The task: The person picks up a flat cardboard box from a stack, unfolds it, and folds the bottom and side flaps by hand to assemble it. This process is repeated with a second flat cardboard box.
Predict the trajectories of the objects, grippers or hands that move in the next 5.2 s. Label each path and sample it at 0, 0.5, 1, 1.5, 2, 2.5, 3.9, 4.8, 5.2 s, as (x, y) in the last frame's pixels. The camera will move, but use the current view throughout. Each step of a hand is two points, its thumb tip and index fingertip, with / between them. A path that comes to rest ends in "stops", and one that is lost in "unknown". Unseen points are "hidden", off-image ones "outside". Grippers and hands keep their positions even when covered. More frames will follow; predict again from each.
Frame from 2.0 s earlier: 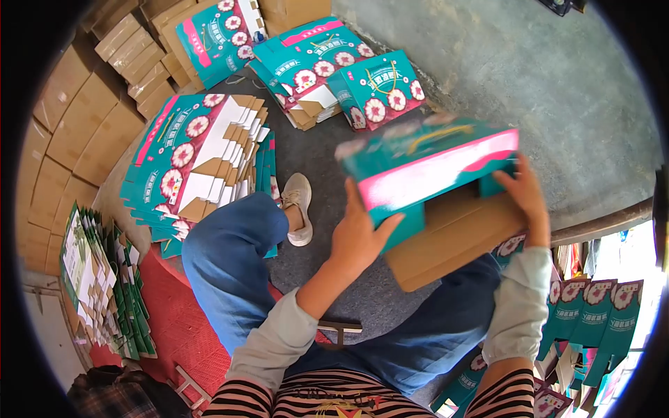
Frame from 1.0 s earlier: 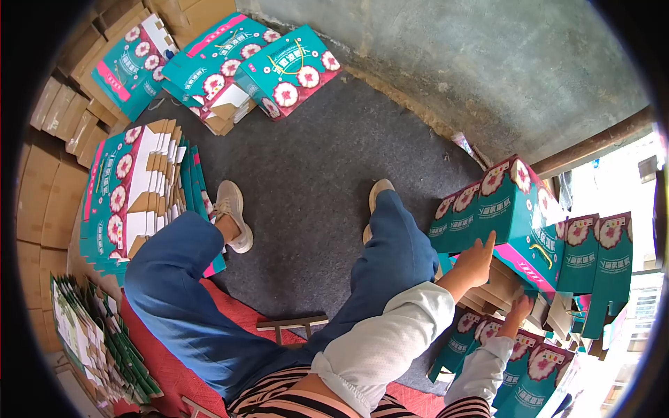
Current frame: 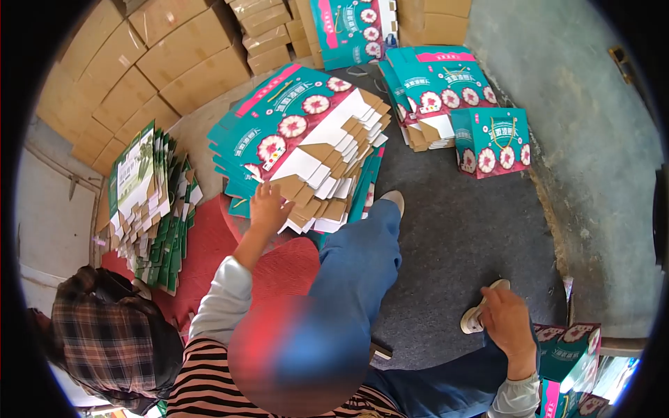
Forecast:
teal and pink cardboard gift box: (293, 125) (293, 125) (280, 117) (340, 167) (453, 289) (479, 271) (485, 282) stops
left hand: (291, 203)/(276, 184) (309, 180)/(292, 160) (278, 144)/(276, 142) (260, 105)/(275, 103) (542, 187)/(524, 180) (475, 247)/(445, 208) (461, 284)/(484, 252) (448, 338)/(456, 296) (441, 336)/(452, 297)
right hand: (487, 309)/(487, 293) (471, 317)/(474, 302) (471, 316)/(473, 301) (493, 250)/(530, 196) (453, 351)/(472, 319) (495, 285)/(484, 286) (462, 340)/(473, 336) (481, 292)/(490, 280) (538, 233)/(529, 233)

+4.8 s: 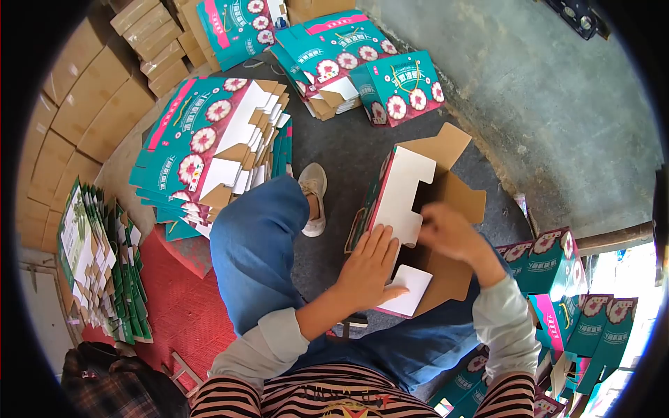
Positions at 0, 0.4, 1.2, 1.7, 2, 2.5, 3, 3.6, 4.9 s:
teal and pink cardboard gift box: (418, 222) (421, 224) (412, 234) (413, 239) (413, 246) (416, 247) (414, 254) (438, 171) (397, 227)
left hand: (403, 285)/(394, 241) (396, 286)/(391, 244) (407, 298)/(417, 274) (401, 295)/(390, 264) (398, 284)/(394, 259) (408, 304)/(399, 274) (339, 262)/(320, 251) (374, 259)/(341, 215) (342, 228)/(323, 216)
right hand: (419, 229)/(426, 215) (463, 156)/(455, 160) (457, 203)/(467, 182) (475, 218)/(478, 217) (467, 240)/(467, 214) (452, 276)/(443, 242) (482, 200)/(484, 197) (533, 187)/(504, 191) (455, 214)/(457, 217)

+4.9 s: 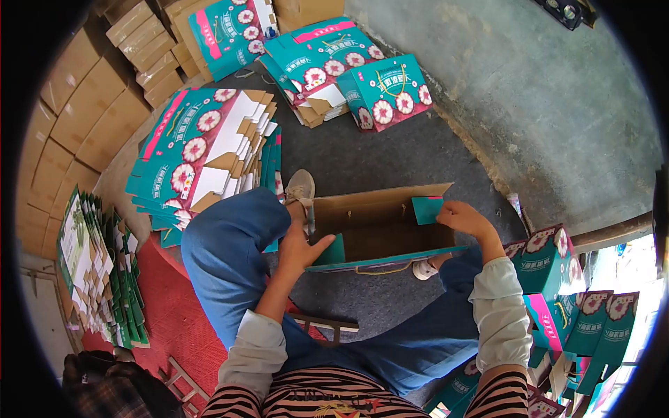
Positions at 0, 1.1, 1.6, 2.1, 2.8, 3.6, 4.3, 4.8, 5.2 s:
teal and pink cardboard gift box: (378, 230) (374, 214) (375, 209) (382, 214) (378, 210) (378, 211) (381, 212) (379, 211) (385, 203)
left hand: (323, 232)/(306, 220) (343, 229)/(332, 216) (331, 219)/(322, 214) (307, 219)/(310, 218) (336, 218)/(332, 205) (341, 219)/(344, 193) (340, 219)/(345, 194) (322, 210)/(315, 200) (330, 217)/(318, 215)
right hand: (438, 215)/(442, 218) (424, 190)/(425, 195) (435, 164)/(438, 181) (426, 196)/(435, 182) (408, 214)/(404, 177) (429, 181)/(436, 171) (425, 225)/(429, 219) (410, 204)/(435, 186) (420, 194)/(444, 182)

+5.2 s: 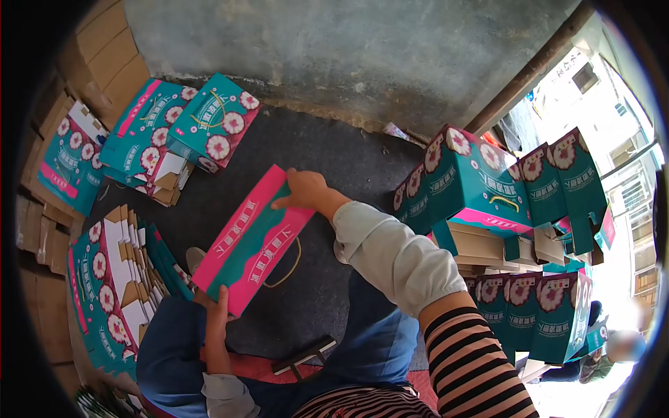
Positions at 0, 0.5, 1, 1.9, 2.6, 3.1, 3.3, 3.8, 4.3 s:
teal and pink cardboard gift box: (254, 240) (448, 123) (501, 170) (503, 167) stops
left hand: (221, 286)/(218, 285) (398, 217)/(366, 159) (476, 220)/(469, 182) (461, 234)/(459, 191) (321, 381)/(302, 352) (254, 402)/(203, 389) (253, 390)/(207, 375) (206, 364)/(196, 349) (222, 359)/(208, 343)
right hand: (276, 210)/(294, 179) (525, 197)/(552, 179) (542, 228)/(554, 222) (539, 269)/(551, 264) (347, 297)/(346, 274) (325, 275)/(333, 261) (322, 274)/(330, 259) (295, 257)/(297, 248) (293, 272)/(293, 264)

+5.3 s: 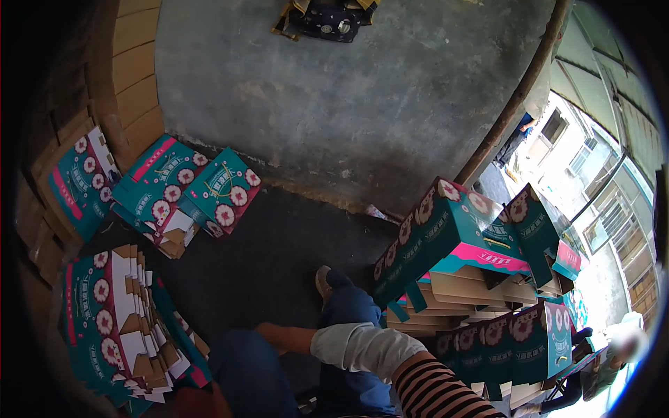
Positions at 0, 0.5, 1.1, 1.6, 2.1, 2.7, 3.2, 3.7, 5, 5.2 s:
teal and pink cardboard gift box: (103, 317) (103, 317) (103, 317) (103, 317) (103, 317) (103, 317) (104, 322) (95, 304) (248, 322) (259, 307)
left hand: (220, 375)/(216, 365) (217, 386)/(217, 376) (211, 387)/(216, 376) (214, 385)/(219, 375) (208, 385)/(206, 370) (160, 368)/(146, 364) (144, 344)/(123, 341) (109, 321)/(102, 313) (175, 188)/(183, 194) (174, 262)/(170, 258)
right hand: (260, 351)/(254, 346) (259, 355)/(257, 351) (259, 356)/(258, 352) (257, 354)/(255, 350) (257, 354)/(255, 351) (259, 357)/(257, 351) (261, 356)/(257, 352) (251, 323)/(245, 315) (294, 317)/(293, 312) (283, 308)/(281, 305)

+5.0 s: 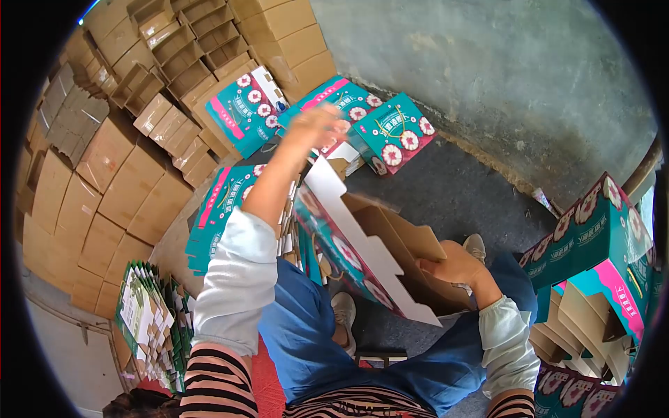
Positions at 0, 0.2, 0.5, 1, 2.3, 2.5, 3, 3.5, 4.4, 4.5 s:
teal and pink cardboard gift box: (371, 251) (388, 240) (378, 247) (382, 228) (370, 231) (373, 227) (387, 220) (381, 231) (368, 226) (366, 225)
left hand: (330, 106)/(340, 115) (318, 173)/(317, 172) (365, 228)/(356, 210) (359, 256)/(372, 215) (381, 249)/(373, 228) (383, 275)/(371, 245) (407, 299)/(395, 277) (379, 293)/(386, 271) (363, 262)/(349, 245) (365, 262)/(349, 242)
right hand: (418, 264)/(420, 260) (412, 250)/(412, 248) (398, 243)/(398, 238) (414, 214)/(414, 214) (387, 274)/(394, 256) (391, 272)/(399, 253) (433, 171)/(441, 155) (443, 203)/(441, 204) (432, 183)/(429, 194) (421, 195)/(424, 185)

